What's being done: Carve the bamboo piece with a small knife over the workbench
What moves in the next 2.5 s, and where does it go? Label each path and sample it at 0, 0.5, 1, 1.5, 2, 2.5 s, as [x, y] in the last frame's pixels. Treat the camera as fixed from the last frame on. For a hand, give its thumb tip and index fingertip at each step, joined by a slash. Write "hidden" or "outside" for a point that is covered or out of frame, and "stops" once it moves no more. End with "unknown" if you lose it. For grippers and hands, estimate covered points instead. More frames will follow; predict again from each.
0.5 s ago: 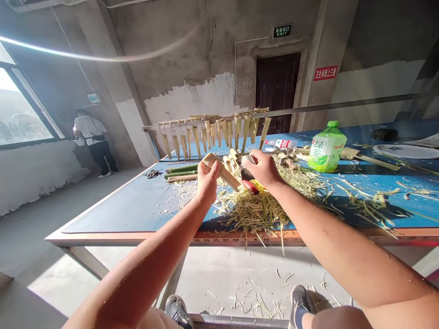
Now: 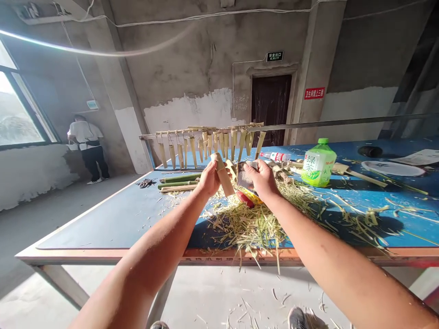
small dark-bladed knife: [245, 175] [234, 186] [236, 185] [235, 193] stops
right hand: [245, 165]/[249, 169] [232, 178]/[238, 182] [232, 180]/[239, 184] [230, 187]/[238, 191] [231, 185]/[235, 188] [233, 185]/[238, 189]

